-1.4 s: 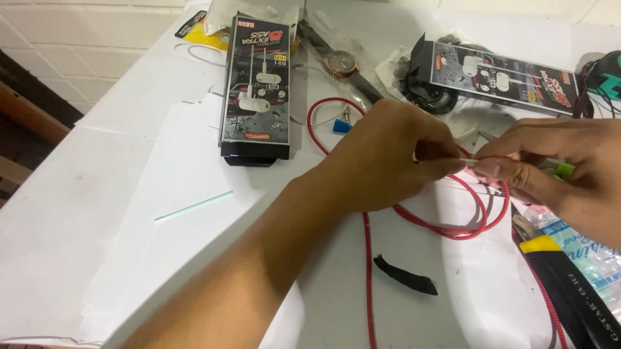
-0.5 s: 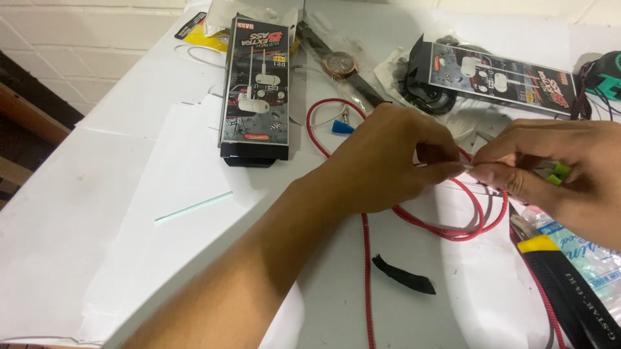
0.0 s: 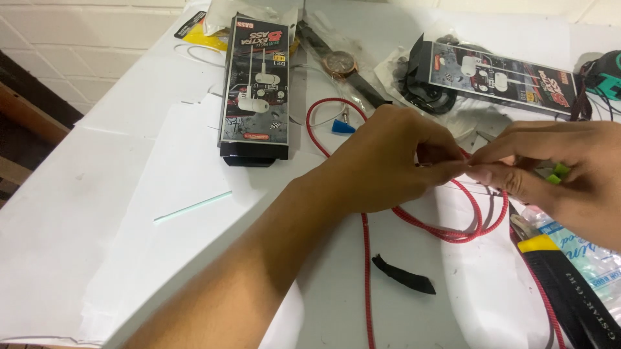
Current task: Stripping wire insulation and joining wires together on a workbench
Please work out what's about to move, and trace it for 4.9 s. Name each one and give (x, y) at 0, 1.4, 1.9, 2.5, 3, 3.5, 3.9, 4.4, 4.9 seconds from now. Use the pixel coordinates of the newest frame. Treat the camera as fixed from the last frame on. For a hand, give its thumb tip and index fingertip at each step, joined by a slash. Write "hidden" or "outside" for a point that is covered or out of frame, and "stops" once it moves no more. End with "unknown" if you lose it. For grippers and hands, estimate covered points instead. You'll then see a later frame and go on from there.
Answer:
left hand: (462, 169)/(465, 171) (453, 162)/(462, 161) (458, 161)/(461, 161) (454, 166)/(458, 160) (476, 152)/(466, 166) (470, 152)/(474, 153) (467, 152)/(462, 155) (459, 153)/(460, 153) (427, 195)/(444, 184)
right hand: (471, 176)/(463, 172) (471, 179)/(459, 167) (474, 176)/(467, 166) (475, 178)/(463, 166) (487, 166)/(474, 161) (479, 169)/(474, 154) (482, 174)/(473, 161) (486, 171)/(472, 165) (480, 193)/(456, 180)

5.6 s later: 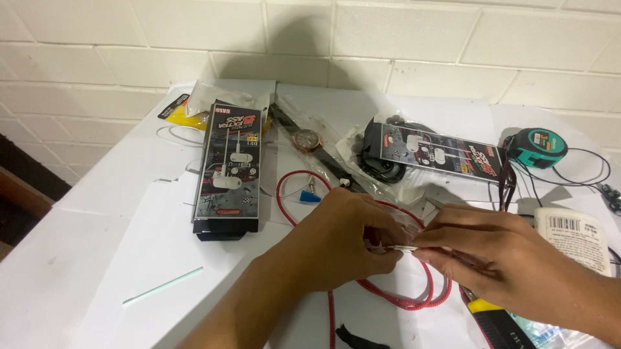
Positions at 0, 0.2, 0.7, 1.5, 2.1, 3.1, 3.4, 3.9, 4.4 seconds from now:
red braided cable: (388, 297) (386, 297) (389, 297) (387, 298) (384, 298) (370, 285) (365, 281) (379, 291) (383, 290)
strip of black electrical tape: (361, 341) (361, 341) (361, 341) (361, 341) (361, 341) (354, 338) (382, 302) (438, 240) (419, 230)
left hand: (387, 255)/(407, 254) (393, 251)/(411, 251) (387, 249)/(387, 257) (405, 248)/(374, 251) (403, 246)/(405, 247) (391, 233)/(375, 245) (391, 233)/(385, 243) (390, 240)/(387, 252) (400, 237)/(397, 245)
right hand: (424, 260)/(407, 248) (426, 261)/(404, 245) (420, 265)/(407, 249) (420, 262)/(409, 247) (426, 253)/(416, 251) (366, 346)/outside (399, 303)/(390, 304) (449, 226)/(432, 245) (426, 249)/(416, 229)

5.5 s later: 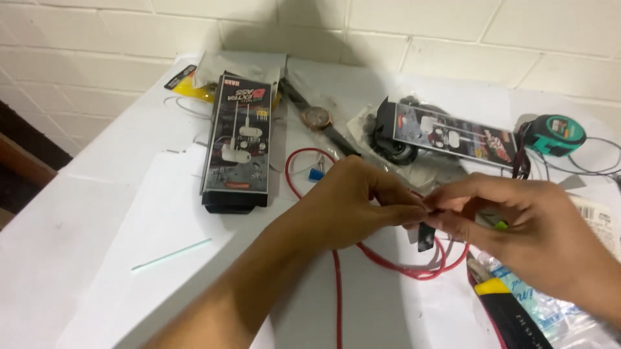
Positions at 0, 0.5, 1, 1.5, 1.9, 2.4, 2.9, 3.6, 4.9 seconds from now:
red braided cable: (388, 265) (390, 273) (393, 274) (390, 278) (395, 278) (396, 277) (399, 277) (399, 279) (393, 285)
strip of black electrical tape: (426, 234) (418, 244) (431, 219) (423, 216) (418, 218) (422, 223) hidden hidden hidden
left hand: (425, 214)/(423, 218) (431, 236)/(427, 223) (420, 220)/(430, 217) (409, 218)/(418, 212) (411, 212)/(410, 217) (405, 216)/(396, 227) (396, 223)/(409, 224) (401, 219)/(394, 231) (395, 206)/(388, 230)
right hand: (440, 229)/(426, 207) (433, 234)/(423, 229) (444, 221)/(421, 215) (434, 225)/(421, 212) (431, 230)/(420, 210) (436, 226)/(424, 221) (430, 241)/(417, 223) (425, 237)/(441, 227) (430, 238)/(423, 229)

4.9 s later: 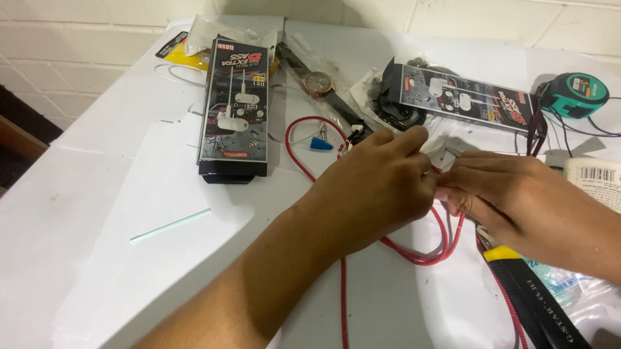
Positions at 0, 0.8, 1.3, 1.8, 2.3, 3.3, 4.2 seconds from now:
red braided cable: (404, 252) (403, 248) (407, 249) (407, 251) (405, 244) (422, 233) (420, 225)
left hand: (406, 171)/(399, 196) (404, 172)/(402, 189) (416, 184)/(410, 189) (419, 184)/(406, 195) (404, 175)/(397, 192) (417, 194)/(425, 185) (423, 175)/(432, 171)
right hand: (444, 203)/(436, 195) (445, 200)/(434, 182) (438, 209)/(436, 186) (444, 200)/(445, 194) (448, 198)/(434, 188) (452, 202)/(431, 193) (461, 188)/(443, 182)

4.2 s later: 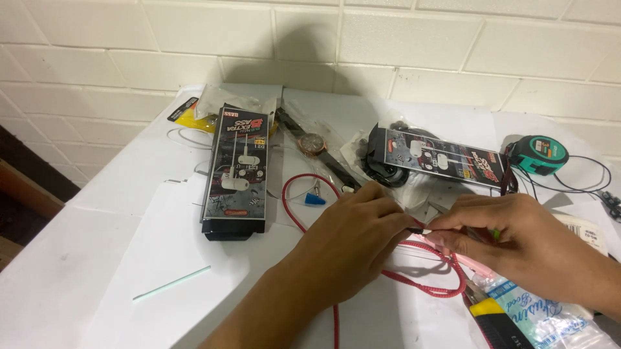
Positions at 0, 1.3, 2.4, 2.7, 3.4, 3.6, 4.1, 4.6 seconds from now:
red braided cable: (406, 280) (401, 280) (404, 282) (394, 272) (361, 258) (359, 257) (360, 259) (363, 261)
left hand: (404, 234)/(412, 229) (403, 214)/(405, 217) (419, 237)/(423, 230) (406, 229)/(387, 229) (361, 185)/(364, 181) (362, 187)/(362, 184) (362, 184)/(358, 185) (364, 188)/(359, 189)
right hand: (440, 244)/(424, 238) (438, 248)/(424, 246) (430, 241)/(418, 249) (418, 234)/(398, 217) (369, 192)/(363, 186) (368, 197)/(359, 189) (369, 194)/(362, 189) (361, 200)/(359, 197)

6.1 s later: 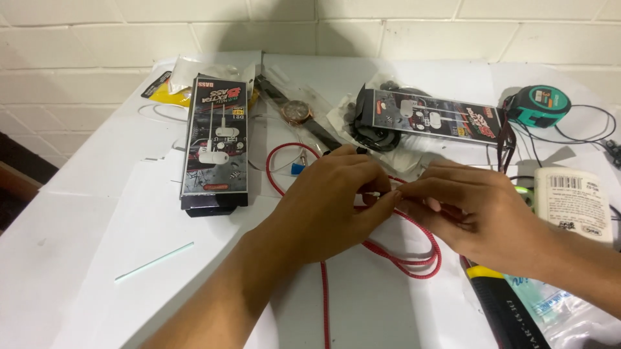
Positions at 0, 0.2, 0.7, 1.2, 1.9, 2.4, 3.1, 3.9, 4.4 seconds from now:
red braided cable: (382, 252) (378, 255) (377, 254) (375, 250) (374, 248) (372, 244) (370, 246) stops
strip of black electrical tape: hidden hidden hidden (404, 195) (394, 190) (387, 183) (390, 179) (394, 180) (389, 181)
left hand: (398, 196)/(381, 205) (404, 195)/(392, 195) (404, 200)/(404, 192) (399, 195)/(404, 190) (380, 188)/(362, 198) (367, 181)/(372, 177) (360, 178)/(363, 169) (353, 171)/(360, 166) (345, 163)/(351, 162)
right hand: (403, 211)/(392, 190) (407, 208)/(398, 193) (412, 210)/(407, 194) (417, 206)/(405, 190) (415, 208)/(405, 190) (416, 207)/(414, 194) (425, 201)/(422, 198) (437, 197)/(431, 198) (431, 205)/(427, 206)

